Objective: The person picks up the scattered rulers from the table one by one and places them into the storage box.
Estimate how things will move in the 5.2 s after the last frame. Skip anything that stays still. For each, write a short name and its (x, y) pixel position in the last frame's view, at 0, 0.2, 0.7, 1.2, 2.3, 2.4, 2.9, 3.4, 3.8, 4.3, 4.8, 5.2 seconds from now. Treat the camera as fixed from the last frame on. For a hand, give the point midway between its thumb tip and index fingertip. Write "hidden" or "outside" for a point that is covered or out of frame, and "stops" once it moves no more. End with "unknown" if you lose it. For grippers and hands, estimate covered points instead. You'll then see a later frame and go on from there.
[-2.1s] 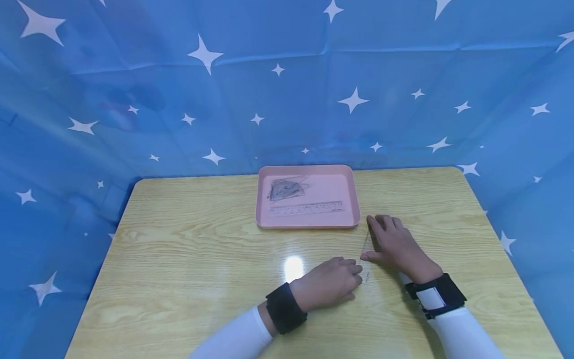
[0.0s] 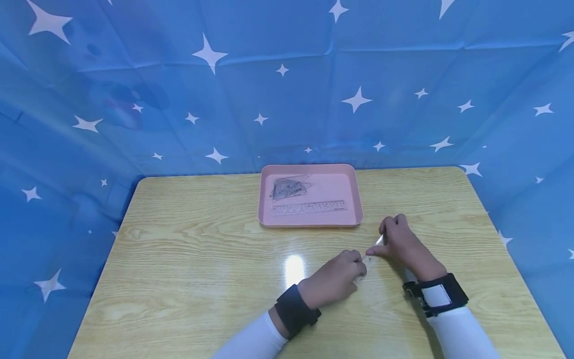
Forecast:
transparent triangle ruler: (370, 258) (369, 257) (365, 257) (358, 254) (339, 241) (338, 239) (331, 229) (326, 217) (323, 201) (319, 189) stops
left hand: (359, 279) (363, 275) (362, 262) (349, 258) (325, 236) (322, 235) (313, 226) (311, 219) (306, 204) (303, 189) stops
right hand: (372, 242) (372, 242) (370, 243) (366, 241) (351, 237) (349, 238) (341, 229) (339, 216) (335, 199) (330, 187) (325, 183) (323, 181)

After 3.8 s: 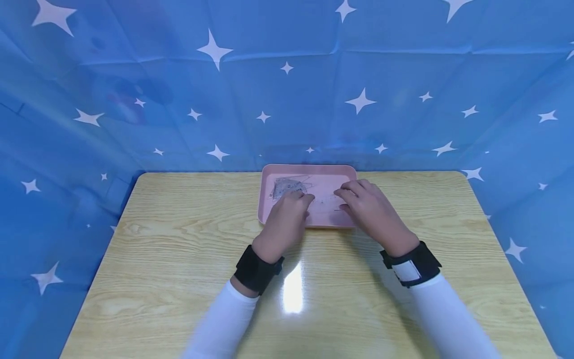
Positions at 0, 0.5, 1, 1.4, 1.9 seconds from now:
transparent triangle ruler: (324, 201) (320, 190) stops
left hand: (307, 204) (304, 189) (303, 187) (305, 189) (309, 193)
right hand: (337, 200) (331, 188) (327, 184) stops

